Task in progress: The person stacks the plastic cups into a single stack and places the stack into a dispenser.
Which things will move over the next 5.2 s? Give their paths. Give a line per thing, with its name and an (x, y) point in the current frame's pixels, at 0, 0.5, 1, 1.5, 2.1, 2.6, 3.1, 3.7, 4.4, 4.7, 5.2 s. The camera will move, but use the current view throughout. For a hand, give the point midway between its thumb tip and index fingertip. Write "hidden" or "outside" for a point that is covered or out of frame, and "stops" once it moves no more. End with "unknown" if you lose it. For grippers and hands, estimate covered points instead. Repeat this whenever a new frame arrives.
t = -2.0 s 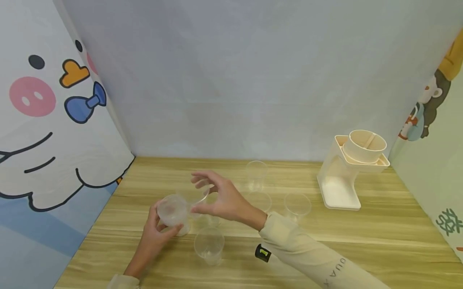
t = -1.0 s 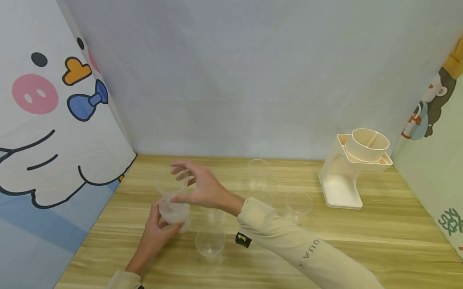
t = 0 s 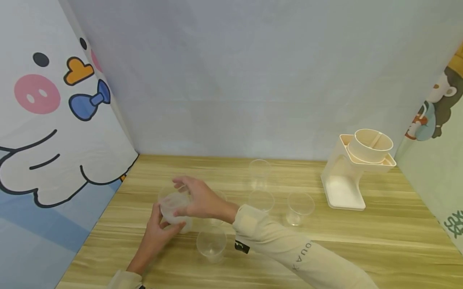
right hand: (173, 193) (179, 197) (182, 200) (186, 199) (196, 208) (201, 219) (205, 227) (208, 235) (210, 235) (208, 235) (207, 232)

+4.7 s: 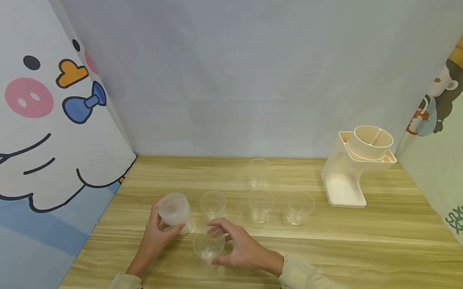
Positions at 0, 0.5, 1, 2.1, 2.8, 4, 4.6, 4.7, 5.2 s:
clear plastic cup: (210, 246) (208, 243) (206, 236) (199, 225) (191, 216) (177, 204) (171, 197) stops
right hand: (207, 237) (205, 234) (205, 228) (197, 216) (190, 207) (179, 193) (171, 183) (169, 183) (169, 187)

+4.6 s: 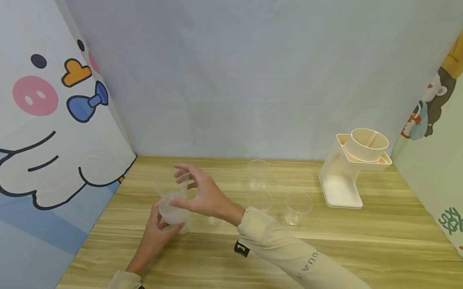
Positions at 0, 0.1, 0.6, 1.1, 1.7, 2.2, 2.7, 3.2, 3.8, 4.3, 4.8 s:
clear plastic cup: (173, 195) (172, 195) (170, 198) (174, 206) (175, 208) (176, 208) hidden hidden hidden hidden hidden
clear plastic cup: (214, 214) (214, 214) (214, 214) (214, 214) (214, 214) (214, 214) (214, 214) (214, 214) (214, 214) (217, 205) (215, 206)
right hand: (173, 181) (172, 181) (171, 186) (175, 194) (176, 199) (182, 195) (196, 191) (204, 193) (208, 196) (213, 199) (211, 201)

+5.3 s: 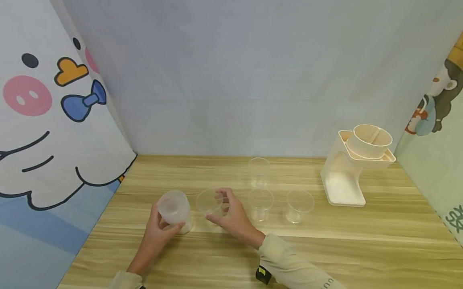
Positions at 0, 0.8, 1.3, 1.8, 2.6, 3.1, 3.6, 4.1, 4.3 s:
clear plastic cup: (211, 206) (209, 202) (204, 199) (200, 195) (196, 184) (186, 180) (174, 182) (168, 194) (168, 196)
right hand: (209, 200) (208, 195) (204, 192) (199, 188) (195, 178) (186, 172) (173, 174) (168, 184) (169, 186)

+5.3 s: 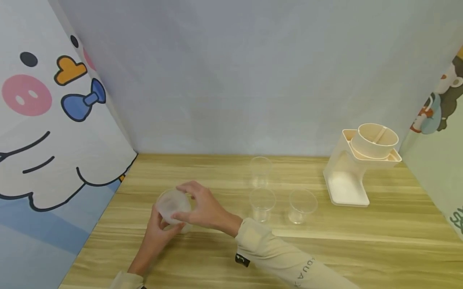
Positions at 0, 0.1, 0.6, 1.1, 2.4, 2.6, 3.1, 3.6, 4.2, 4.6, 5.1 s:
clear plastic cup: (263, 205) (263, 205) (263, 205) (263, 205) (263, 205) (263, 205) (263, 205) (260, 206) (259, 205) (256, 205) (250, 203)
right hand: (175, 198) (175, 198) (178, 198) (187, 202) (241, 226) (253, 223) (263, 208) (255, 196) (254, 196) (251, 196) (244, 195)

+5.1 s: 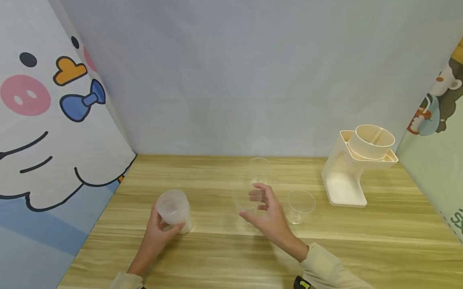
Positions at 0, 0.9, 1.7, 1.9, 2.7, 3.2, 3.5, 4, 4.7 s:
clear plastic cup: (247, 202) (230, 199) (219, 193) (215, 191) (193, 186) (183, 183) (176, 183) (171, 186) (169, 201)
right hand: (242, 195) (228, 191) (217, 185) (213, 183) (191, 178) (183, 174) (176, 175) (171, 177) (170, 190)

